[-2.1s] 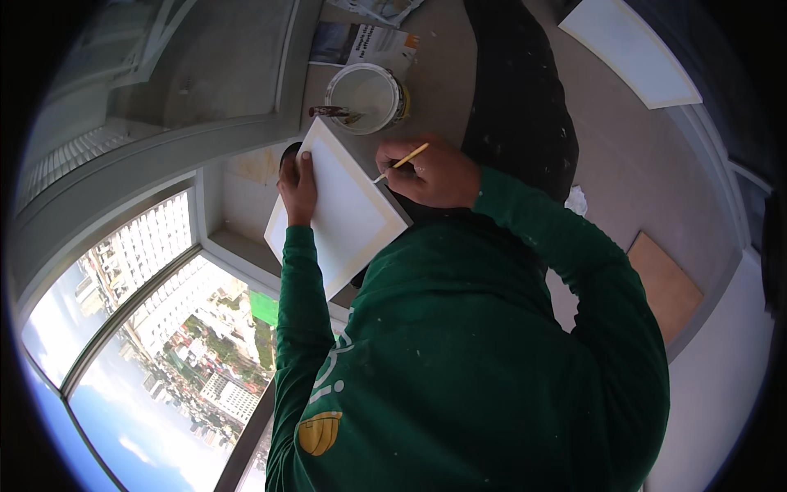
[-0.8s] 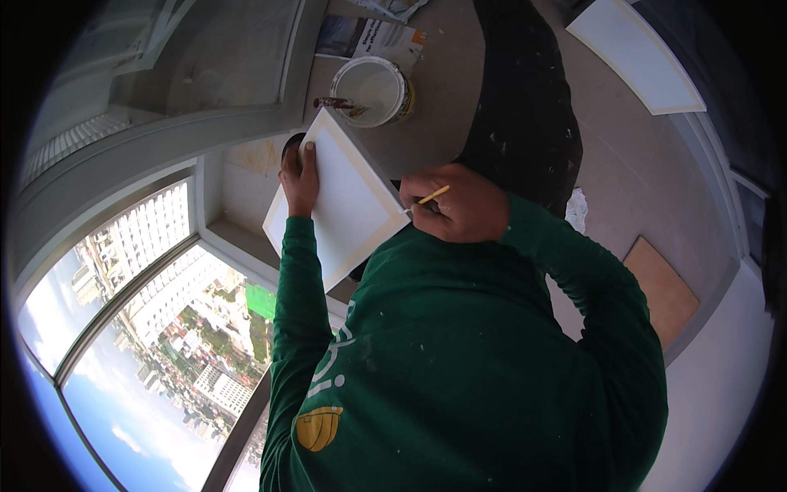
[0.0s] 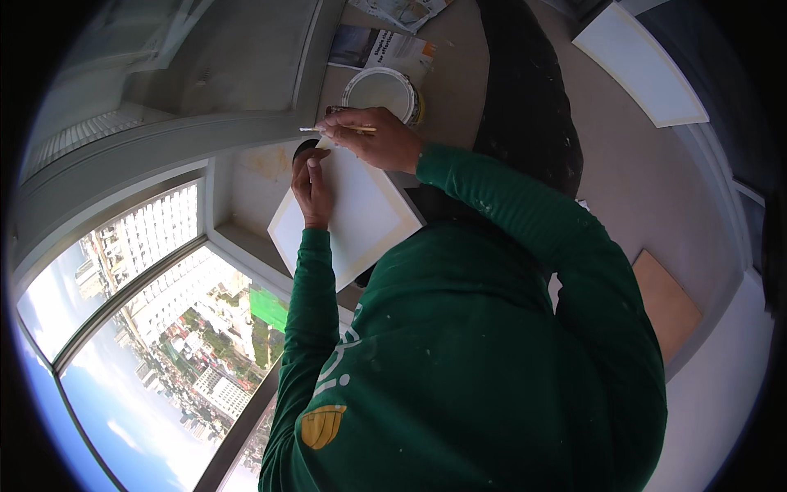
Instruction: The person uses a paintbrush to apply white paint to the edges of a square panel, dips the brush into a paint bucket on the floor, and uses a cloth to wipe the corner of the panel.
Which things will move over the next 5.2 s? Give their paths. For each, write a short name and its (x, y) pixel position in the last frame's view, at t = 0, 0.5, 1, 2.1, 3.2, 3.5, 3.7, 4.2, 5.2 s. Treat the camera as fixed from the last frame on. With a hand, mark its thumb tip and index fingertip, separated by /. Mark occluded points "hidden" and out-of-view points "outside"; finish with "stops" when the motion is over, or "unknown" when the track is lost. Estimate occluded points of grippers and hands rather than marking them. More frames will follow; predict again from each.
white panel with masking tape border: (343, 219) (341, 221) (344, 205) (337, 208) (334, 202) (331, 207) (332, 208) (342, 199) (333, 214)
thin wooden paintbrush: (338, 128) (300, 156) (304, 164) (306, 163) (292, 160) (285, 171) (291, 159) (292, 152) (258, 205)
left hand: (311, 158)/(324, 152) (292, 164)/(309, 150) (284, 161)/(306, 150) (287, 161)/(311, 156) (277, 166)/(296, 154) (275, 169)/(290, 155) (279, 148)/(295, 147) (291, 149)/(298, 156) (262, 197)/(270, 209)
right hand: (329, 133)/(322, 125) (314, 173)/(297, 165) (408, 175)/(383, 148) (432, 205)/(389, 197) (400, 227)/(387, 156) (401, 214)/(398, 145) (406, 210)/(405, 141) (407, 206)/(408, 136) (374, 217)/(387, 128)

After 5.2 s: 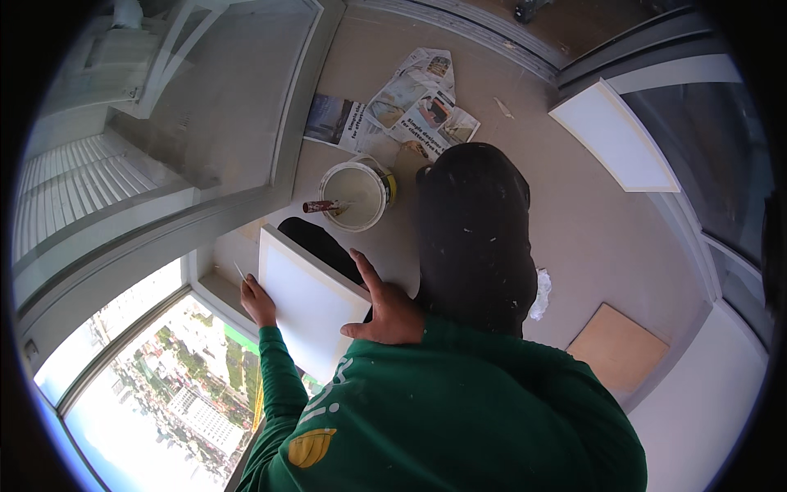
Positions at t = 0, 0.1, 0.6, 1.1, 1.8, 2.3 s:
white panel with masking tape border: (314, 305) (311, 313) (294, 325) (316, 335) (330, 306) (349, 301)
thin wooden paintbrush: (245, 280) (242, 288) hidden hidden (212, 298) (224, 269)
crumpled white cloth: (540, 293) (540, 293) (540, 293) (535, 285) (437, 255) (448, 222)
left hand: (248, 275)/(256, 283) (244, 284)/(251, 290) (242, 298)/(245, 297) (236, 317)/(253, 317) (214, 293)/(233, 301) (226, 266)/(237, 282)
right hand: (349, 330)/(358, 247) (350, 338)/(353, 250) (437, 325)/(396, 238) (531, 294)/(535, 279) (453, 255)/(441, 238) (470, 195)/(455, 180)

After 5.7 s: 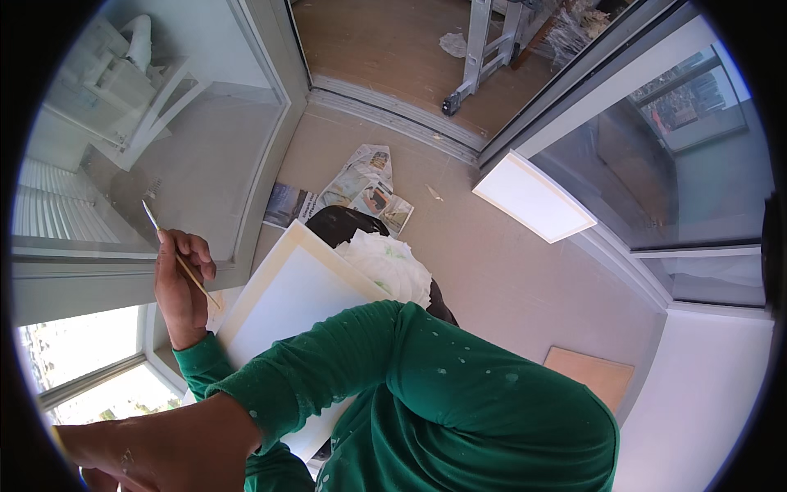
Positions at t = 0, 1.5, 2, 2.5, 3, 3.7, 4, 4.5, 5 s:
white panel with masking tape border: (295, 314) (305, 341) (237, 372) (244, 416) (252, 443) (248, 439) (251, 432) stops
thin wooden paintbrush: (182, 261) (394, 184) (367, 210) (245, 252) (212, 286) (249, 288) (309, 263) (322, 265) (319, 264)
left hand: (161, 232)/(184, 249) (243, 254)/(241, 288) (118, 339)/(156, 360) (145, 405)/(177, 412) (159, 433)/(188, 427) (160, 417)/(190, 428) (163, 411)/(193, 425) (164, 403)/(189, 417) (164, 401)/(188, 414)

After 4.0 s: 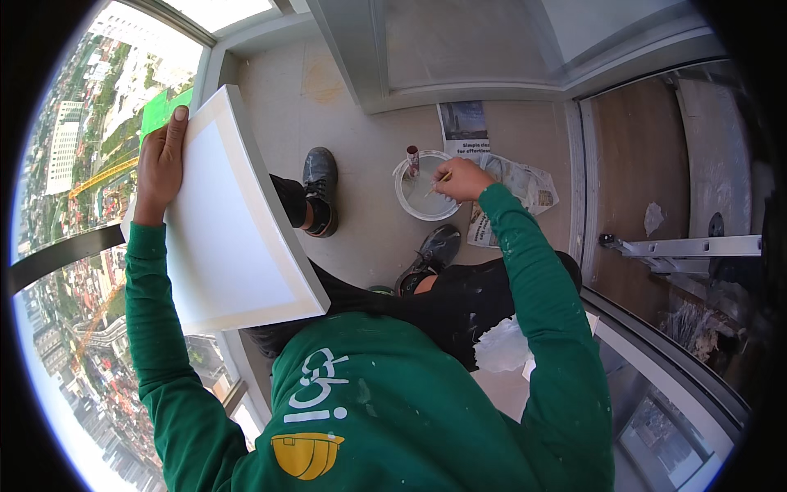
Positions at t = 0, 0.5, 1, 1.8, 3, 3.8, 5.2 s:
white panel with masking tape border: (228, 228) (229, 226) (231, 225) (237, 224) (239, 216) (221, 229) (221, 229)
thin wooden paintbrush: (439, 181) (427, 184) (430, 184) (484, 183) (413, 158) (388, 219) (384, 223)
left hand: (180, 106)/(183, 150) (191, 101)/(190, 139) (194, 99)/(194, 136) (200, 92)/(201, 124) (222, 86)/(216, 128) (202, 106)/(203, 142) (206, 102)/(207, 136)
right hand: (436, 187)/(435, 183) (434, 189)/(428, 185) (432, 188)/(431, 186) (484, 187)/(478, 182) (438, 167)/(430, 150) (378, 223)/(369, 217) (373, 230)/(365, 222)

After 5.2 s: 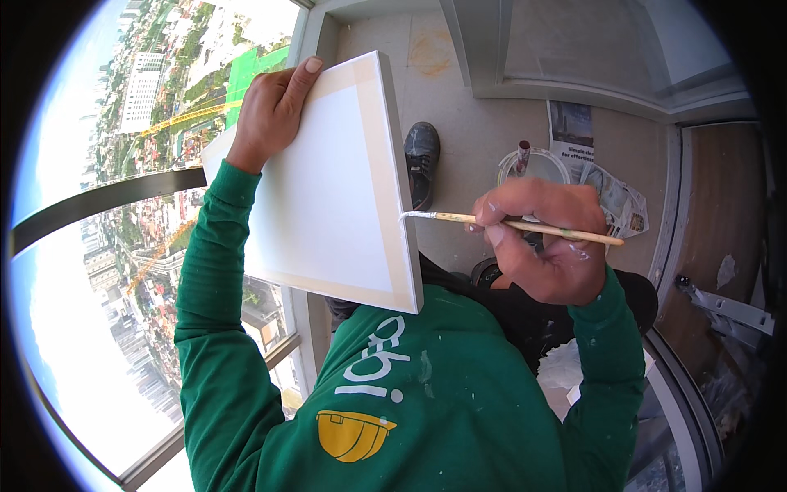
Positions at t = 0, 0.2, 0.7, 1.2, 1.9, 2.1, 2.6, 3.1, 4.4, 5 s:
thin wooden paintbrush: (512, 224) (514, 223) (516, 251) (512, 262) (524, 191) (526, 186) (529, 205) (529, 221) (516, 267) (522, 272)
left hand: (317, 58)/(312, 93) (319, 57)/(312, 93) (321, 55)/(313, 91) (321, 57)/(313, 91) (328, 54)/(323, 83) (330, 53)/(325, 83) (333, 52)/(327, 82) (334, 52)/(326, 85) (328, 53)/(318, 90) (328, 53)/(320, 86)
right hand: (497, 228)/(494, 219) (503, 227)/(501, 218) (500, 250)/(497, 244) (499, 260)/(500, 257) (507, 188)/(505, 180) (511, 185)/(512, 180) (521, 197)/(523, 190) (512, 218)/(513, 213) (493, 274)/(497, 267) (499, 283)/(505, 282)

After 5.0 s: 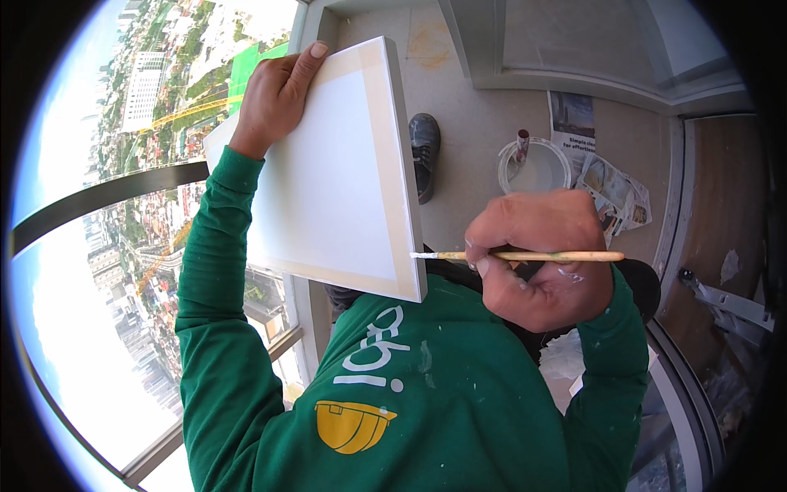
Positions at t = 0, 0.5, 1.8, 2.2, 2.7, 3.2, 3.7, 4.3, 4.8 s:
thin wooden paintbrush: (516, 256) (509, 245) (568, 122) (547, 156) (530, 163) (541, 163) (581, 172) (612, 145) (553, 139)
left hand: (323, 43)/(318, 76) (324, 44)/(319, 78) (324, 49)/(320, 78) (317, 51)/(310, 81) (318, 50)/(313, 81) (323, 49)/(315, 79) (329, 48)/(322, 72) (341, 49)/(332, 69) (343, 54)/(332, 72)
right hand: (493, 268)/(498, 266) (490, 260)/(489, 253) (569, 124)/(562, 118) (544, 163)/(544, 160) (530, 170)/(531, 167) (542, 167)/(541, 166) (577, 177)/(576, 169) (612, 146)/(607, 145) (550, 145)/(542, 129)

